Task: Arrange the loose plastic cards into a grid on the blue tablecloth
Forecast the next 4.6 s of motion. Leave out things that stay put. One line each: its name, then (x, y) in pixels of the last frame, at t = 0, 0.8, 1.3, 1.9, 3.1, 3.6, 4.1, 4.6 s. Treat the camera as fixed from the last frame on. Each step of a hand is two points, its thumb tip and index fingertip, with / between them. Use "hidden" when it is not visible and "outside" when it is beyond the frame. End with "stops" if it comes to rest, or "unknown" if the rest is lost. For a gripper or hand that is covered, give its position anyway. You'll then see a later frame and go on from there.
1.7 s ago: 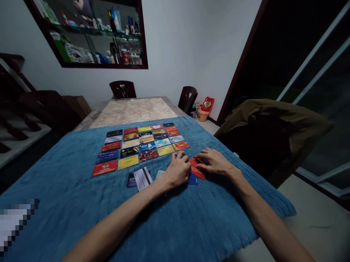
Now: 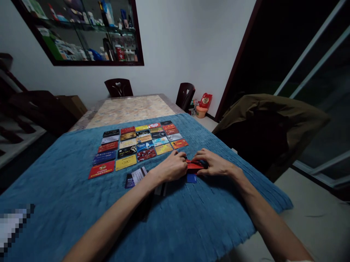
red plastic card: (194, 165) (191, 158) (190, 157) (192, 151) (182, 154) (180, 152) (179, 152) (172, 153)
left hand: (187, 169)/(184, 172) (178, 159)/(184, 162) (178, 159)/(183, 162) (179, 155)/(185, 153) (173, 155)/(178, 153) (172, 153)/(175, 152) (170, 153)/(173, 152) (162, 157)/(168, 148)
right hand: (197, 173)/(191, 165) (198, 161)/(196, 163) (197, 159)/(195, 160) (197, 148)/(195, 147) (187, 157)/(182, 149) (187, 155)/(185, 148) (186, 156)/(182, 146) (180, 156)/(177, 147)

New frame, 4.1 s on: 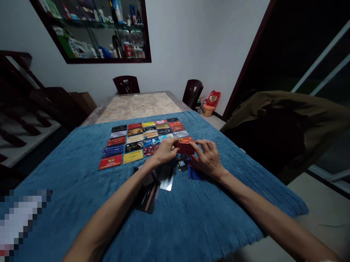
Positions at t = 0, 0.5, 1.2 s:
red plastic card: (185, 148) (178, 149) (161, 147)
left hand: (176, 149)/(179, 148) (168, 152)/(174, 144) (152, 151)/(157, 141)
right hand: (192, 152)/(188, 142) (186, 152)/(183, 143) (168, 149)/(162, 141)

